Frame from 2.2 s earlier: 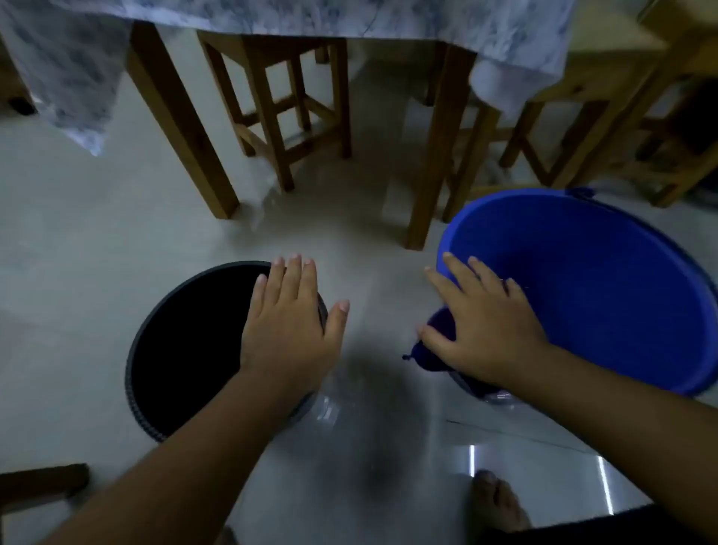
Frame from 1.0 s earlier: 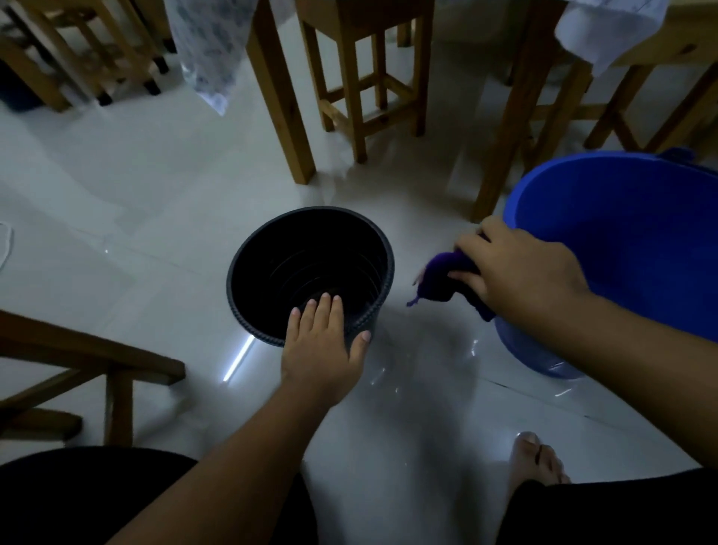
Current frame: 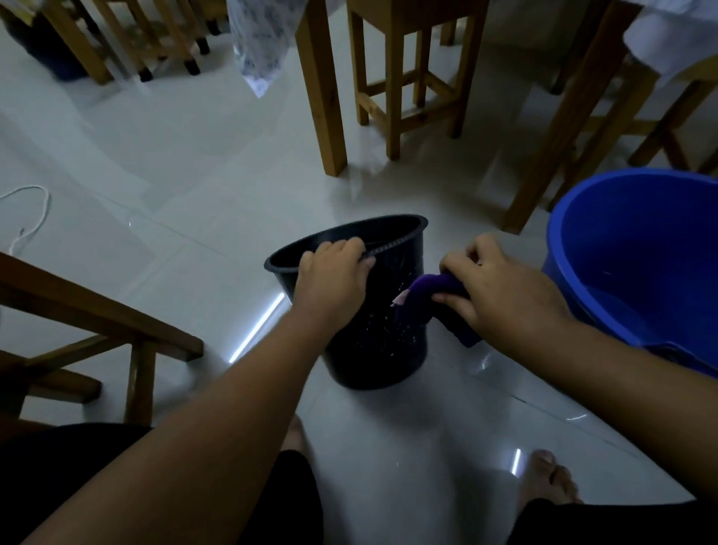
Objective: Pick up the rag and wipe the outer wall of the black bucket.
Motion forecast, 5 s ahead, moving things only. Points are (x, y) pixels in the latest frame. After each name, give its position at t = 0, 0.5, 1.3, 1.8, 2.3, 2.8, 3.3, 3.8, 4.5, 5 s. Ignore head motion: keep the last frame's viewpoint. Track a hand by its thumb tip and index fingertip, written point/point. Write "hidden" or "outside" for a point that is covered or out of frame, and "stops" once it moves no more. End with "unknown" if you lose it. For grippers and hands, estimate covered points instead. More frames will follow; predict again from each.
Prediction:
black plastic bucket: (365, 301) (377, 361) (368, 353) (368, 354) (376, 351) (376, 353) (372, 354) (368, 354) (372, 353) (374, 353)
purple rag: (435, 299) (386, 328) (391, 352) (380, 366) (380, 377) (374, 364) (374, 367) (376, 345) (362, 380) (353, 366)
left hand: (368, 256)/(356, 265) (373, 272)/(362, 282) (359, 281)/(348, 271) (352, 286)/(344, 269) (353, 287)/(359, 267) (363, 274)/(358, 272) (356, 280)/(366, 263) (368, 278)/(363, 268) (365, 277)/(366, 266) (370, 277)/(372, 266)
right hand: (433, 295)/(446, 269) (397, 334)/(397, 305) (360, 385)/(365, 338) (362, 402)/(357, 367) (357, 423)/(348, 381) (357, 403)/(350, 358) (361, 412)/(346, 365) (358, 371)/(355, 330) (350, 434)/(334, 391) (346, 402)/(330, 362)

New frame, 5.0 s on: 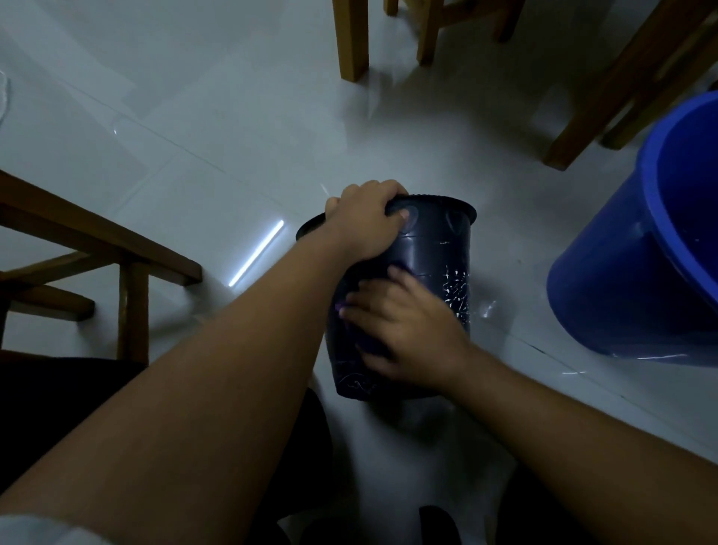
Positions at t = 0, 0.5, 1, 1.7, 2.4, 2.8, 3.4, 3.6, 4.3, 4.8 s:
black plastic bucket: (395, 294) (384, 296) (379, 296) (375, 295) (377, 295) (381, 295) (381, 297) (388, 297) (382, 281) (384, 281)
purple rag: (377, 309) (407, 276) (400, 274) (393, 297) (388, 288) (396, 282) (392, 316) (391, 321) (392, 286) (395, 302)
left hand: (404, 205)/(406, 192) (377, 212)/(379, 200) (369, 213)/(381, 193) (364, 213)/(345, 205) (361, 226)/(355, 195) (362, 226)/(353, 196) (362, 214)/(342, 204) (389, 221)/(390, 189) (363, 218)/(345, 196) (390, 213)/(365, 189)
right hand: (366, 347)/(350, 303) (387, 301)/(393, 251) (378, 298)/(386, 249) (370, 326)/(375, 272) (370, 315)/(373, 259) (376, 307)/(386, 252) (370, 348)/(369, 291) (369, 358)/(363, 305) (371, 307)/(375, 253) (376, 329)/(375, 279)

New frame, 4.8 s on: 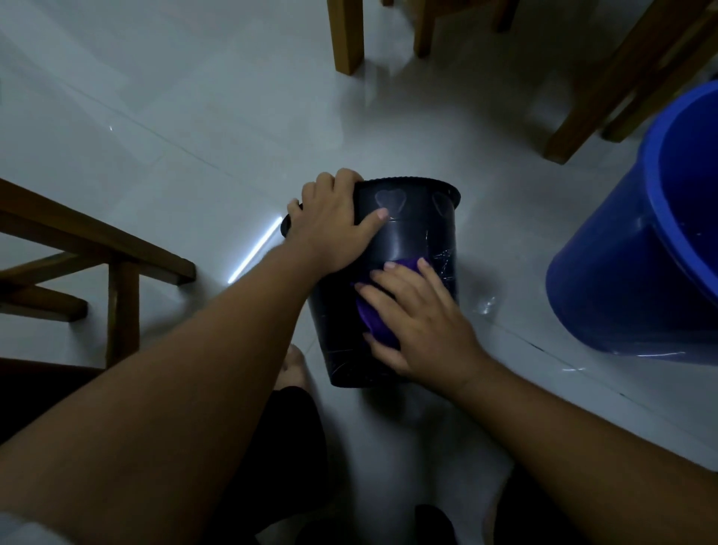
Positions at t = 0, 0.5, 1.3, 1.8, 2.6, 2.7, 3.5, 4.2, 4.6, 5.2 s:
black plastic bucket: (379, 279) (388, 291) (381, 283) (379, 287) (375, 285) (371, 286) (376, 282) (381, 282) stops
purple rag: (390, 301) (392, 327) (396, 301) (390, 265) (383, 335) (381, 307) (387, 335) (390, 342) (392, 344) (375, 340)
left hand: (385, 209)/(359, 185) (377, 222)/(377, 186) (359, 209)/(348, 190) (367, 208)/(357, 192) (396, 215)/(374, 188) (384, 214)/(363, 189) (377, 212)/(356, 189) (391, 211)/(369, 187) (394, 209)/(376, 182) (392, 212)/(389, 181)
right hand: (370, 329)/(369, 277) (374, 363)/(366, 310) (377, 324)/(381, 266) (367, 291)/(375, 234) (365, 377)/(355, 319) (361, 340)/(358, 281) (369, 374)/(363, 317) (374, 379)/(368, 325) (372, 382)/(368, 326) (362, 382)/(348, 328)

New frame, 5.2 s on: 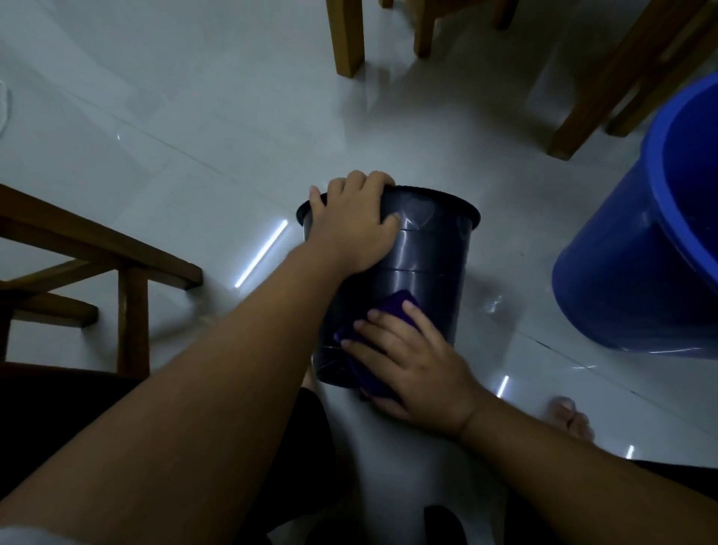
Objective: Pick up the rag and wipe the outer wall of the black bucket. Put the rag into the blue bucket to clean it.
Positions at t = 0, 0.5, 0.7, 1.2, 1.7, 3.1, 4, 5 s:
black plastic bucket: (386, 285) (377, 280) (367, 281) (365, 279) (367, 281) (402, 262) (422, 202) (436, 200)
purple rag: (379, 339) (378, 333) (389, 294) (387, 311) (397, 310) (463, 289) (522, 288) (653, 218)
left hand: (394, 212)/(390, 182) (369, 203)/(369, 180) (376, 190)/(350, 186) (379, 204)/(362, 180) (388, 204)/(366, 181) (429, 205)/(419, 180) (454, 294)/(446, 263) (536, 249)/(529, 185)
right hand: (367, 382)/(352, 328) (363, 375)/(349, 324) (368, 324)/(365, 269) (365, 342)/(358, 292) (367, 343)/(376, 280) (464, 268)/(462, 238) (530, 267)/(544, 247) (691, 191)/outside

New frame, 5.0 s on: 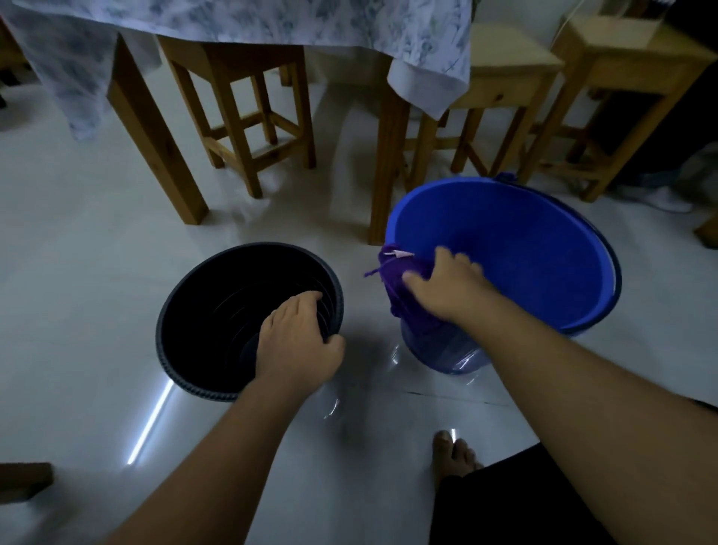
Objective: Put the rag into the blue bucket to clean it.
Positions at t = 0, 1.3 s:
purple rag: (404, 285) (392, 276)
right hand: (405, 268)/(436, 252) (369, 337)/(396, 270)

